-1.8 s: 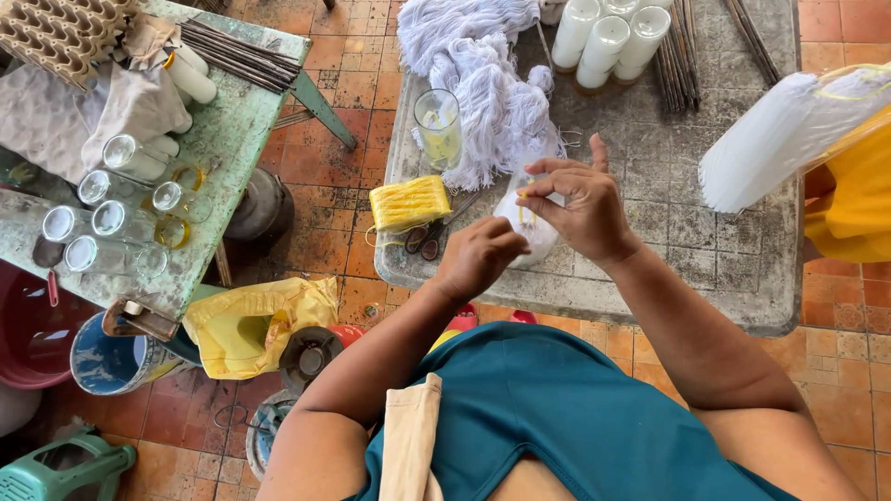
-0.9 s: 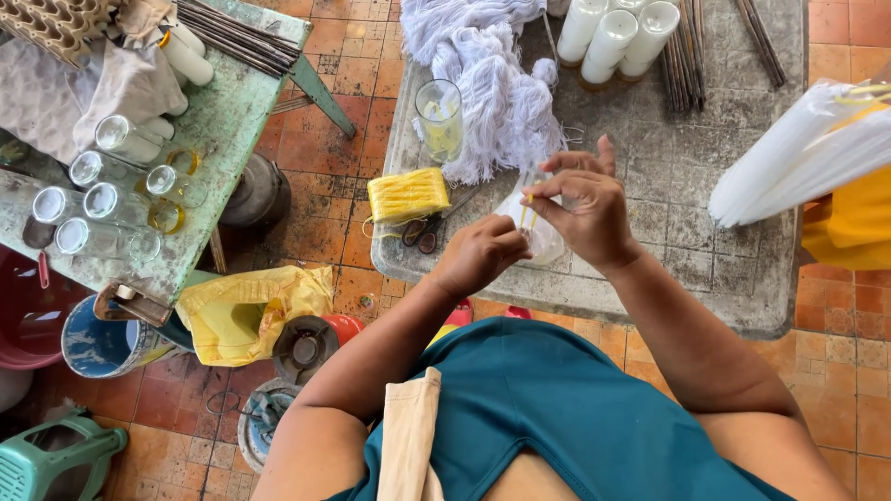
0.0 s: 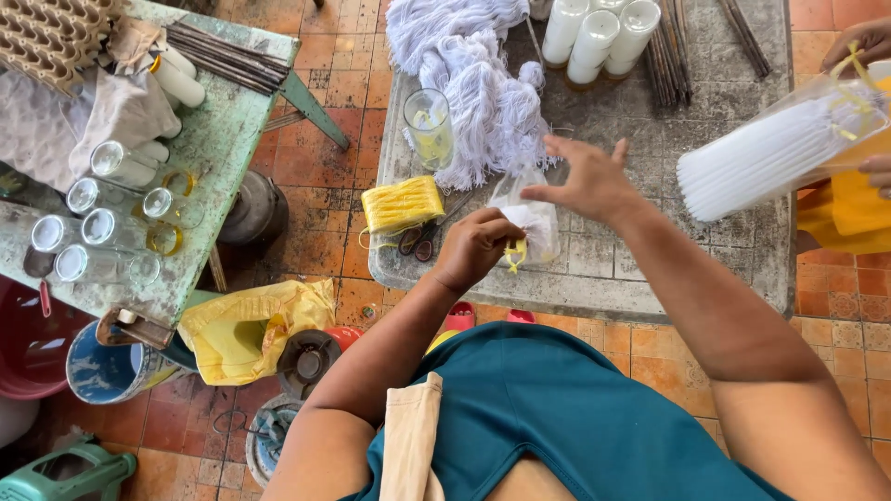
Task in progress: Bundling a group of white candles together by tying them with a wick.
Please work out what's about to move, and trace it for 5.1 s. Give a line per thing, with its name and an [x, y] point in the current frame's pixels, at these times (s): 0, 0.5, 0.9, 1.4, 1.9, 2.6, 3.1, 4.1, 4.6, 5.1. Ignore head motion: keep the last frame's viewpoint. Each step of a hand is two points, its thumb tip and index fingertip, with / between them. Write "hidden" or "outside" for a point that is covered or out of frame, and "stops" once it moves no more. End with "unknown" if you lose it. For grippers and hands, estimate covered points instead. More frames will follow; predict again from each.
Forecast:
bagged bundle of white candles with yellow loop: [528, 227] [530, 239] [531, 233] [524, 240] [523, 240] [519, 249] [511, 241] [511, 251] [515, 250] [521, 241]
left hand: [512, 232]/[521, 238] [508, 226]/[516, 225] [518, 220]/[517, 219] [532, 216]/[528, 215] [532, 213]/[525, 213] [533, 221]/[529, 216] [501, 222]/[498, 207] [513, 223]/[512, 219] [539, 245]/[548, 205] [539, 233]/[541, 210]
right hand: [518, 188]/[547, 139] [517, 210]/[515, 214] [570, 213]/[565, 191] [525, 261]/[528, 193] [538, 228]/[520, 197] [503, 234]/[512, 199] [497, 230]/[507, 204] [489, 229]/[497, 216] [499, 232]/[485, 211] [536, 224]/[551, 220]

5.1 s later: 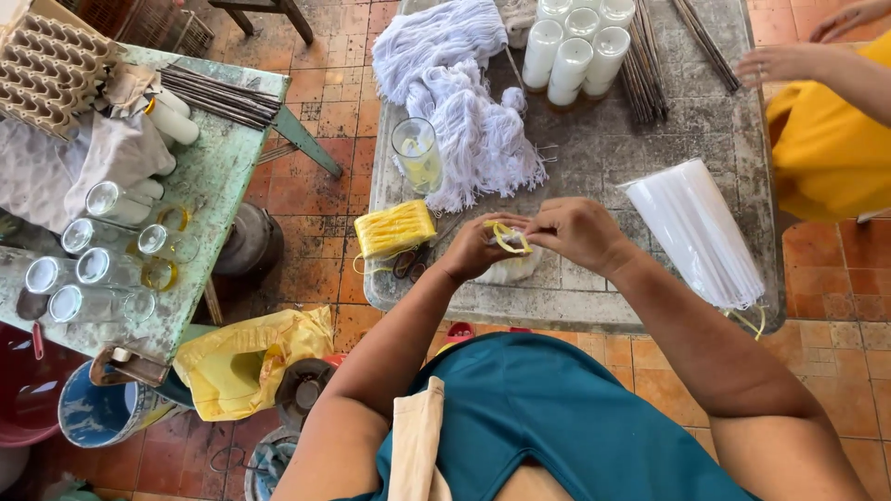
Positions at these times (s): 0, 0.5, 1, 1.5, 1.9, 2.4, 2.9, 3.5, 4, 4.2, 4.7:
bagged bundle of white candles with yellow loop: [510, 259] [510, 258] [502, 263] [499, 255] [500, 258] [503, 262] [518, 269] [510, 268] [506, 250] [495, 235] [477, 219]
left hand: [526, 250]/[527, 228] [529, 247]/[532, 230] [528, 248]/[543, 220] [526, 246]/[547, 200] [526, 219]/[517, 216] [535, 198]/[528, 197] [534, 260]/[528, 247] [554, 206]/[546, 205] [522, 217]/[525, 194] [407, 129]/[402, 124] [420, 144]/[414, 143]
right hand: [523, 242]/[536, 238] [520, 268]/[525, 172] [498, 248]/[480, 222] [481, 243]/[480, 241] [480, 227]/[483, 195] [491, 242]/[491, 244] [489, 244]/[488, 229] [480, 253]/[490, 228] [494, 225]/[492, 222] [499, 218]/[498, 225] [488, 213]/[486, 220]

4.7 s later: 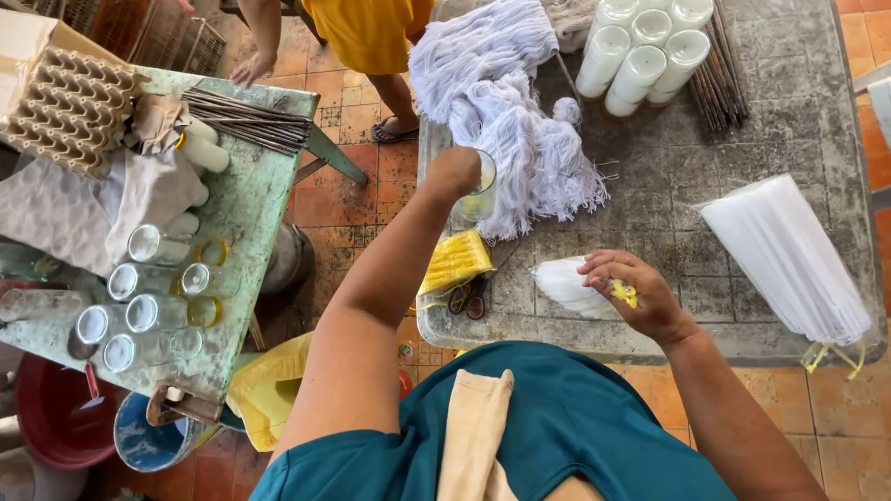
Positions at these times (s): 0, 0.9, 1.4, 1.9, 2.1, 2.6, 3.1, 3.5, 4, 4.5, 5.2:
bagged bundle of white candles with yellow loop: [575, 284] [593, 302] [606, 309] [601, 308] [601, 312] [594, 316] [589, 299] stops
thin translucent tying strip: hidden hidden [590, 258] [559, 327] [563, 260] [526, 213] [596, 249] [588, 250] [586, 258] [564, 280] [633, 294]
left hand: [480, 177]/[473, 175] [630, 263]/[630, 258] [593, 241]/[597, 216] [558, 306]/[578, 297] [578, 286]/[575, 250] [512, 242]/[512, 243] [594, 256]/[596, 252] [590, 262]/[589, 259] [582, 264]/[584, 261] [558, 279]/[557, 289] [639, 318]/[638, 320]
right hand: [589, 279]/[584, 284] [593, 280]/[591, 273] [591, 276]/[590, 278] [600, 271]/[597, 275] [598, 275]/[598, 279] [592, 297]/[589, 300] [588, 276]/[591, 270] [594, 268]/[595, 265] [597, 275]/[598, 271] [589, 276]/[593, 271] [571, 277]/[593, 262]

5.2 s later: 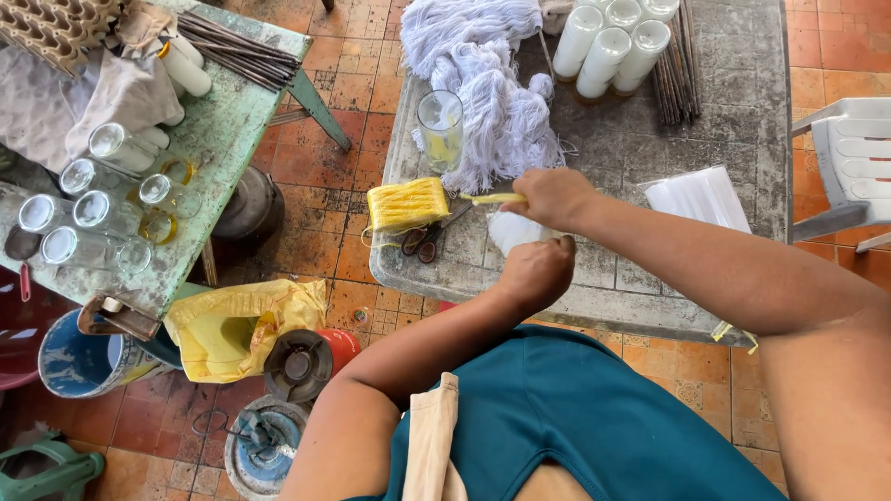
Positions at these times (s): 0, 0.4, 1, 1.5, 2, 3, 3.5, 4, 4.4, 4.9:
bagged bundle of white candles with yellow loop: [518, 228] [527, 228] [525, 245] [520, 227] [525, 226] [514, 220] [526, 220] [528, 223] [518, 205] [520, 212]
left hand: [560, 257]/[558, 259] [595, 277]/[587, 269] [604, 157]/[601, 164] [578, 158]/[581, 168] [502, 172]/[504, 177] [601, 223]/[590, 236] [548, 121]/[553, 130] [574, 231]/[571, 239] [527, 158]/[523, 186] [496, 163]/[505, 188]
right hand: [504, 210]/[527, 203] [519, 210]/[524, 199] [509, 212]/[517, 224] [497, 206]/[513, 198] [511, 184]/[523, 185] [502, 204]/[518, 182] [512, 194]/[516, 183] [505, 195]/[516, 198] [526, 176]/[538, 182] [524, 172]/[540, 179]

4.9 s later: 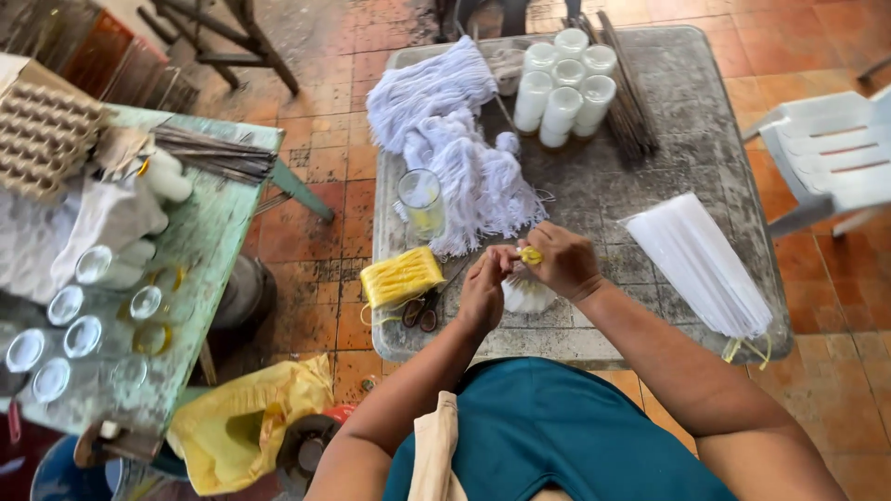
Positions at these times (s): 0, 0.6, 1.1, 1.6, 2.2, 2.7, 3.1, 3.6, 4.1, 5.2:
bagged bundle of white candles with yellow loop: [526, 287] [536, 285] [540, 291] [533, 295] [530, 289] [535, 288] [535, 295] [528, 307] [521, 309] [524, 294]
left hand: [496, 246]/[509, 269] [534, 274]/[538, 269] [553, 269]/[523, 268] [545, 262]/[529, 266] [512, 270]/[513, 251] [534, 284]/[540, 289] [532, 268]/[529, 265] [533, 279]/[536, 279] [538, 277]/[543, 275] [526, 262]/[520, 262]
right hand: [521, 246]/[538, 250] [539, 261]/[541, 257] [561, 262]/[562, 261] [543, 297]/[545, 294] [544, 276]/[541, 276] [535, 271]/[547, 258] [534, 270]/[549, 260] [536, 272]/[550, 276] [528, 288]/[542, 290] [544, 292]/[546, 293]

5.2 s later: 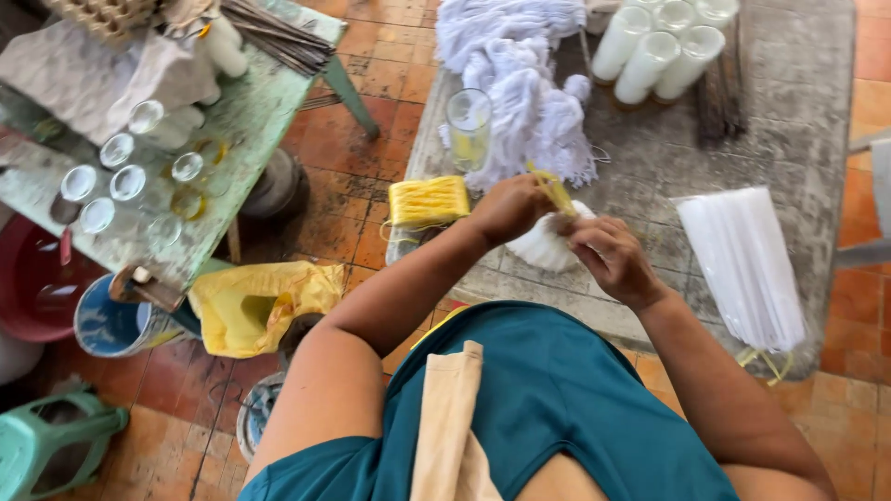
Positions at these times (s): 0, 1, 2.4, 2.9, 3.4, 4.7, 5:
bagged bundle of white candles with yellow loop: [548, 239] [563, 244] [556, 236] [542, 222] [541, 234] [551, 233] [554, 232]
dark-handled scissors: [415, 246] [415, 246] [415, 246] [415, 246] [448, 234] [519, 276] [534, 263]
thin translucent tying strip: hidden hidden [584, 232] [570, 246] [579, 238] stops
left hand: [559, 208]/[553, 207] [565, 235]/[570, 239] [547, 217]/[540, 212] [560, 249]/[564, 249] [441, 250]/[435, 248] [505, 304]/[527, 279] [516, 288]/[544, 263]
right hand: [570, 240]/[572, 242] [572, 225]/[594, 196] [586, 233]/[592, 237] [555, 240]/[554, 226] [573, 237]/[575, 236] [581, 243]/[578, 247] [578, 243]/[578, 246]

